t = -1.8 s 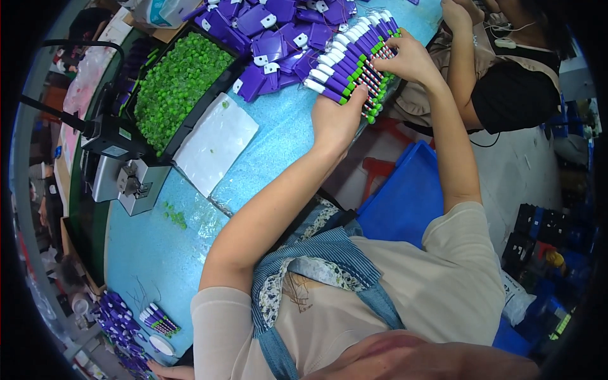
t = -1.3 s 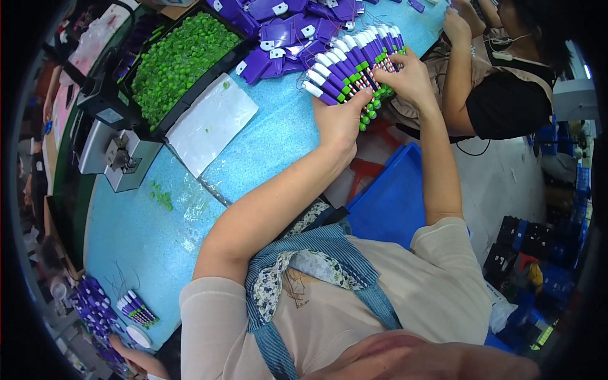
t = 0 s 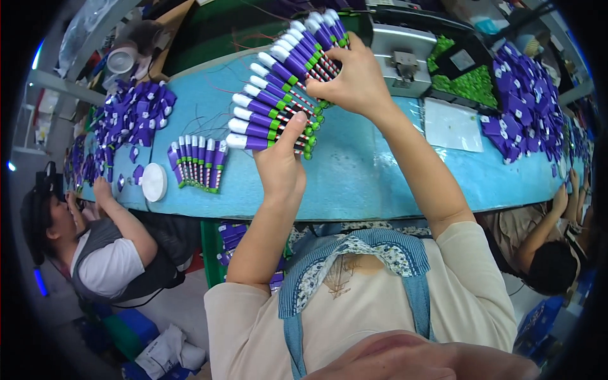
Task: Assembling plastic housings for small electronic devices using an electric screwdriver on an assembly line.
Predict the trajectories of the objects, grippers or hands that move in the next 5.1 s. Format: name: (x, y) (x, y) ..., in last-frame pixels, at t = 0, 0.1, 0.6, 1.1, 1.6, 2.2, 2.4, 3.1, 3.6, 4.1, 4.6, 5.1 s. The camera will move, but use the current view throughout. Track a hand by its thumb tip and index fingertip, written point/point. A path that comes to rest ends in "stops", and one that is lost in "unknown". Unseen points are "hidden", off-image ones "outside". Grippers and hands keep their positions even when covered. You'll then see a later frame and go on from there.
large row of purple housings: (285, 85) (285, 89) (279, 68) (273, 70) stops
black electric screwdriver: (410, 17) (410, 17) (410, 17) (410, 17) hidden hidden hidden hidden hidden (418, 35) (451, 99) (454, 109)
cluster of small green plastic pieces: (382, 119) (382, 119) (382, 119) (382, 119) (382, 119) (397, 121) (402, 116) (407, 118) (407, 114) (400, 105) stops
left hand: (304, 119)/(285, 103) (296, 114)/(280, 102) (256, 71)/(262, 80) (228, 73)/(209, 90) (376, 133)/(365, 99) (396, 134)/(395, 109) (403, 129)/(401, 104) (413, 129)/(406, 102) (412, 132)/(403, 100) (323, 72)/(311, 58) (328, 57)/(317, 53) (324, 70)/(304, 61)
right hand: (311, 85)/(328, 60) (307, 90)/(322, 71) (292, 83)/(306, 72) (282, 96)/(291, 67) (412, 105)/(405, 91) (407, 132)/(404, 110) (412, 128)/(409, 106) (425, 102)/(434, 71) outside/(446, 3) (409, 39)/(447, 6) (434, 105)/(441, 70) (459, 128)/(435, 88)

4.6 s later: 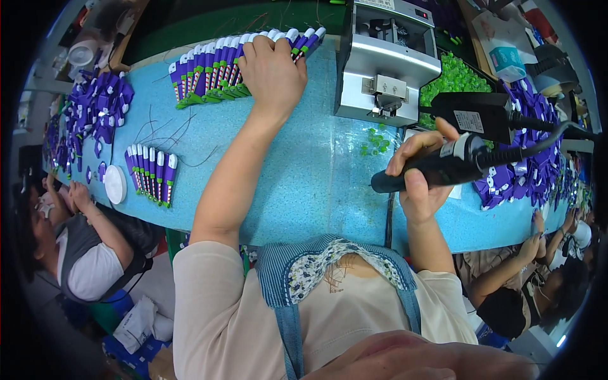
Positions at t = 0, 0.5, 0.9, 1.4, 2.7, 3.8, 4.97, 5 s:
black electric screwdriver: (437, 166) (435, 186) (432, 183) (479, 143) (439, 95) (446, 95) (428, 126) (422, 130)
small stack of purple housings: (299, 47) (296, 56) (295, 129) (319, 169) (355, 176) (359, 179) stops
left hand: (301, 57)/(286, 52) (294, 73)/(270, 60) (298, 148)/(276, 131) (330, 182)/(324, 162) (367, 184)/(366, 161) (372, 189)/(371, 164) (376, 191)/(373, 165) (376, 191)/(373, 167)
right hand: (411, 175)/(439, 116) (429, 220)/(423, 138) (446, 216)/(420, 140) (542, 219)/(494, 87) (542, 189)/(454, 59) (519, 115)/(459, 52) (536, 182)/(448, 69) (531, 201)/(441, 80)

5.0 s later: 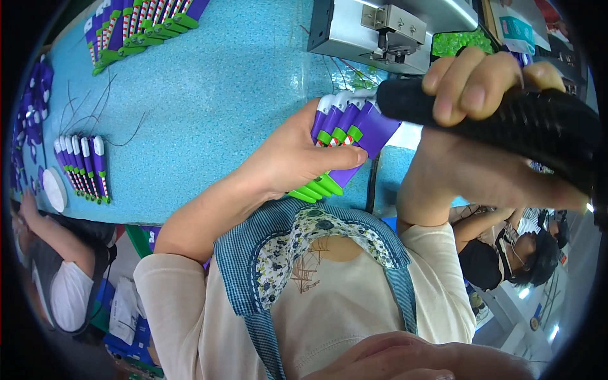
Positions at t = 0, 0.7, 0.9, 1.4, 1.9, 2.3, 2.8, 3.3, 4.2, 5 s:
black electric screwdriver: (489, 116) (473, 124) (515, 161) (514, 65) (504, 115) (505, 87) (502, 113) (493, 93) (483, 96) (491, 115)
small stack of purple housings: (347, 138) (342, 143) (332, 118) (315, 122) (325, 130) (327, 127) (323, 127) (324, 127) (318, 123) (314, 119)
left hand: (367, 158)/(357, 120) (366, 161)/(358, 120) (355, 144)/(339, 95) (346, 145)/(335, 130) (353, 159)/(338, 129) (354, 152)/(343, 128) (355, 156)/(340, 124) (354, 154)/(342, 128) (354, 148)/(342, 125) (350, 144)/(344, 124)
right hand: (565, 231)/(550, 69) (554, 241)/(522, 59) (556, 291)/(590, 164) unknown

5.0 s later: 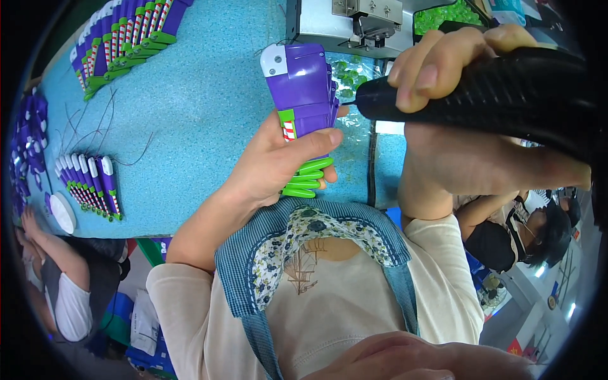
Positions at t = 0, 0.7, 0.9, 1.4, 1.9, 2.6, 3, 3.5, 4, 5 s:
black electric screwdriver: (480, 95) (469, 93) (504, 114) (481, 119) (483, 126) (493, 148) (529, 70) (509, 110) (494, 90) (475, 75)
small stack of purple housings: (304, 116) (287, 112) (226, 73) outside hidden hidden hidden hidden hidden hidden
small stack of purple housings: hidden hidden hidden hidden hidden (201, 13) (281, 125) (321, 131) (324, 130) (330, 130)
left hand: (342, 137)/(336, 118) (326, 133)/(327, 115) (264, 95)/(283, 77) unknown
right hand: (555, 227)/(509, 13) (569, 208)/(517, 12) (581, 217)/(564, 68) (532, 176)/(467, 68) (530, 176)/(468, 75) (529, 209)/(480, 97) unknown

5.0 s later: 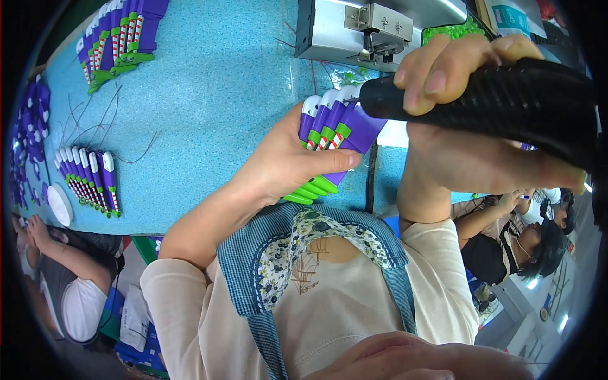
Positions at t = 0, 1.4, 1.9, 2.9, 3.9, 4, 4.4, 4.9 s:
black electric screwdriver: (483, 100) (491, 74) (446, 110) (501, 57) (501, 52) (499, 69) (487, 100) (483, 96)
small stack of purple housings: (334, 141) (343, 137) (335, 148) (318, 124) (320, 127) stops
left hand: (363, 161)/(348, 120) (369, 159)/(354, 117) (373, 163)/(361, 124) (354, 153)/(330, 123) (353, 156)/(334, 120) stops
right hand: (563, 222)/(520, 31) (580, 200)/(543, 17) (529, 230)/(458, 33) unknown

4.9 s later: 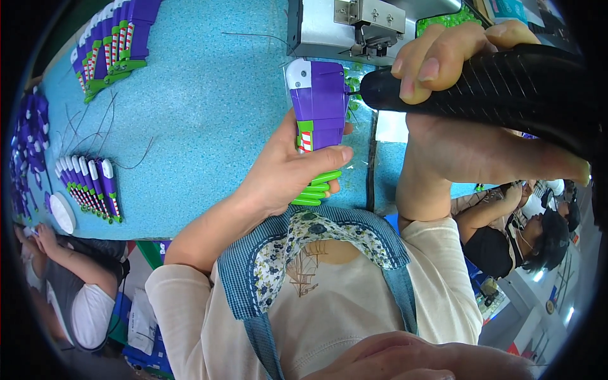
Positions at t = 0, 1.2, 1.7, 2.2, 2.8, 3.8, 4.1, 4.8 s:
black electric screwdriver: (483, 87) (486, 95) (502, 37) (480, 96) (503, 114) (509, 126) (514, 136) (512, 141)
small stack of purple housings: (317, 127) (315, 121) (314, 119) (306, 116) (294, 106) outside hidden hidden
left hand: (352, 155)/(333, 119) (355, 147)/(343, 120) (357, 145)/(347, 123) (349, 140)/(346, 121) (342, 138)/(348, 117) unknown
right hand: (567, 222)/(516, 22) (556, 224)/(503, 28) (568, 229)/(517, 14) (562, 242)/(499, 22) (585, 247)/(581, 93) (561, 196)/(509, 69) (560, 205)/(517, 75) (553, 205)/(510, 76)

